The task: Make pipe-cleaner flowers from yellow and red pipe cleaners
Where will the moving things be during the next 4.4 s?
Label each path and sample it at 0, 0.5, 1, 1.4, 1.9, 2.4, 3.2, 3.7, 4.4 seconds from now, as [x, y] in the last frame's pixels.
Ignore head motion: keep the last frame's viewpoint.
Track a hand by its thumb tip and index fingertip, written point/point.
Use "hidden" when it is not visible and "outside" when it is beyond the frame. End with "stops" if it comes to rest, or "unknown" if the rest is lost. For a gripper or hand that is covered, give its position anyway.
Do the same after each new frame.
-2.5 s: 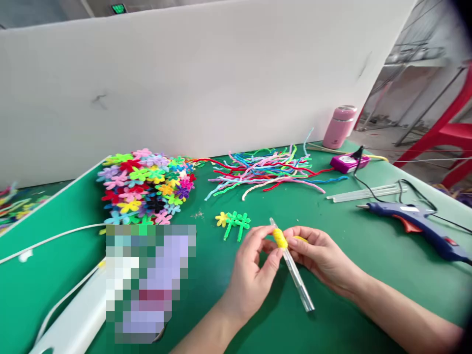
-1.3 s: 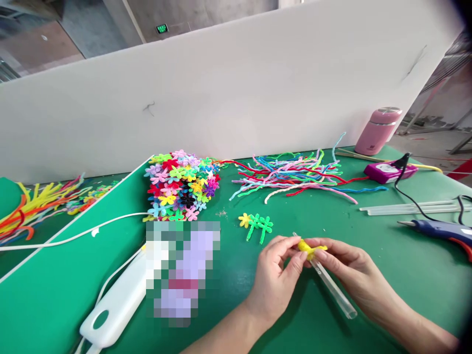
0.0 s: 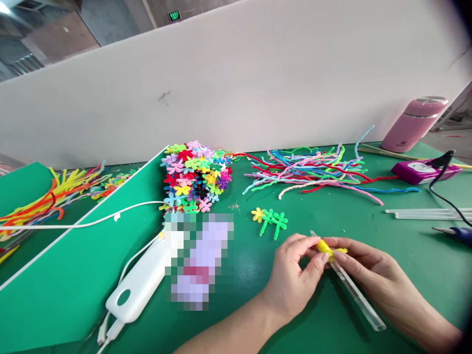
yellow pipe cleaner: [326, 250] [325, 250] [330, 248] [332, 244] [337, 248] [334, 244] [334, 252] stops
clear plastic pen tube: [347, 281] [347, 281] [349, 278] [350, 276] [349, 278] [350, 277] [322, 258] stops
left hand: [328, 257]/[329, 243] [327, 257]/[328, 243] [329, 258]/[331, 241] [322, 254]/[326, 237] [327, 258]/[336, 247] [326, 254]/[331, 240] [333, 258]/[343, 242] [326, 255]/[331, 254] [323, 257]/[330, 251]
right hand: [333, 253]/[319, 239] [333, 253]/[319, 240] [336, 249]/[325, 240] [347, 252]/[333, 239] [345, 256]/[340, 244] [345, 249]/[344, 247] [354, 248]/[345, 236] [347, 246]/[335, 244] [347, 246]/[334, 243]

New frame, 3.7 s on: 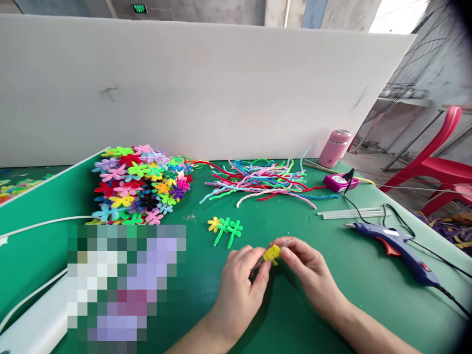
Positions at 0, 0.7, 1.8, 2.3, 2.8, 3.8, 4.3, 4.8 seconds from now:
yellow pipe cleaner: [272, 254] [272, 254] [268, 254] [270, 247] [250, 238] [252, 247] [255, 250] [259, 255]
clear plastic pen tube: [260, 264] [263, 261] hidden hidden [247, 244] [249, 253] [251, 254] [261, 252]
left hand: [268, 261]/[272, 259] [265, 262]/[271, 256] [264, 259]/[271, 241] [268, 250]/[280, 235] [252, 238]/[254, 234] [255, 245]/[257, 244] [257, 256]/[264, 245] [257, 260]/[265, 245]
right hand: [282, 250]/[275, 249] [282, 249]/[274, 248] [273, 254]/[266, 252] [271, 245]/[264, 246] [254, 247]/[247, 241] [260, 251]/[259, 259] [261, 245]/[261, 253] [259, 251]/[261, 258]

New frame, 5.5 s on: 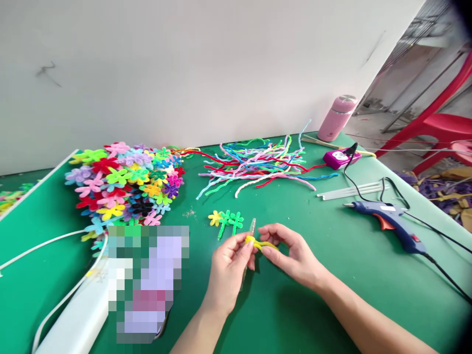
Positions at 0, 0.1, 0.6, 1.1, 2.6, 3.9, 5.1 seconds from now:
yellow pipe cleaner: [254, 242] [254, 242] [256, 242] [254, 244] [268, 255] [289, 236] [285, 283]
clear plastic pen tube: [247, 255] [247, 256] [252, 259] [253, 251] [274, 254] [243, 247] [256, 240]
left hand: [253, 241]/[254, 236] [254, 242]/[255, 237] [258, 244]/[261, 238] [259, 244]/[260, 239] [258, 262]/[276, 247] [242, 250]/[243, 250] [267, 280]/[285, 283]
right hand: [263, 248]/[259, 234] [261, 251]/[260, 240] [262, 247]/[262, 249] [262, 247]/[261, 250] [264, 265]/[259, 261] [284, 226]/[286, 234] [276, 285]/[284, 278]

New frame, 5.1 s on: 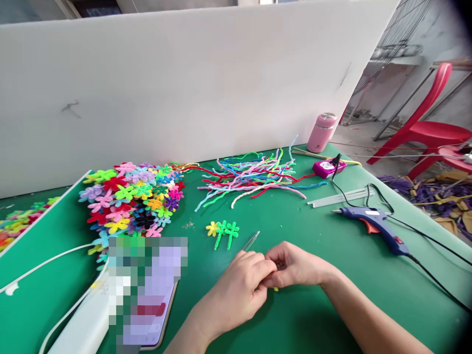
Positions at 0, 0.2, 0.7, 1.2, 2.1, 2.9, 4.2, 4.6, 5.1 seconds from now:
yellow pipe cleaner: [275, 286] [266, 274] [245, 247] [247, 256] [248, 261] [248, 257] [250, 265] [252, 264] [254, 263]
left hand: [259, 284]/[276, 286] [258, 289]/[268, 294] [243, 250]/[242, 250] [246, 258]/[247, 258] [244, 263]/[251, 262] [242, 262]/[246, 262] [255, 267]/[252, 270] [258, 267]/[255, 268] [260, 268]/[257, 266]
right hand: [266, 288]/[275, 282] [268, 294]/[274, 287] [269, 240]/[260, 230] [258, 247]/[254, 243] [255, 271]/[242, 269] [254, 257]/[253, 256] [255, 274]/[259, 275] [258, 272]/[262, 273] [259, 269]/[266, 270]

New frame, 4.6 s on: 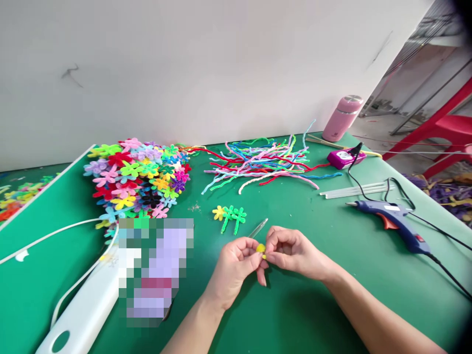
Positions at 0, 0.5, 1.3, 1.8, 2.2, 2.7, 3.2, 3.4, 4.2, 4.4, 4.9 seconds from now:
left hand: [267, 253]/[264, 253] [270, 254]/[265, 252] [261, 246]/[257, 247] [264, 251]/[261, 251] [262, 247]/[259, 247] [263, 251]/[261, 249] [266, 259]/[261, 258] [266, 254]/[260, 255] [257, 253]/[263, 249] [256, 251]/[263, 249] [254, 257]/[266, 252]
right hand: [268, 257]/[272, 259] [269, 255]/[276, 257] [265, 246]/[263, 247] [266, 251]/[269, 253] [264, 253]/[263, 257] [267, 255]/[265, 259] [267, 253]/[268, 259] [266, 254]/[266, 259] [265, 256]/[266, 255] [262, 255]/[261, 246] [266, 258]/[265, 252]

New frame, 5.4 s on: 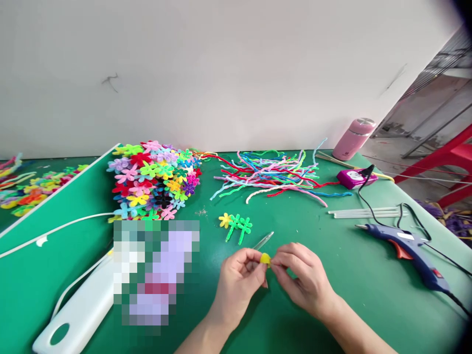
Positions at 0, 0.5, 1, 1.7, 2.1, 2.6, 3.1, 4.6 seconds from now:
yellow pipe cleaner: [265, 260] [267, 264] [263, 262] [266, 266] [268, 270] [265, 262] stops
left hand: [271, 262]/[268, 264] [268, 265]/[267, 269] [268, 263]/[266, 267] [270, 271]/[268, 270] [271, 276]/[270, 273] [272, 266]/[267, 266] [272, 268]/[265, 266] [264, 265]/[268, 268]
right hand: [275, 265]/[270, 267] [277, 260]/[277, 271] [273, 268]/[273, 271] [275, 265]/[275, 272] [277, 267]/[279, 276] [276, 266]/[273, 270] [276, 265]/[275, 267] [273, 262]/[267, 257]

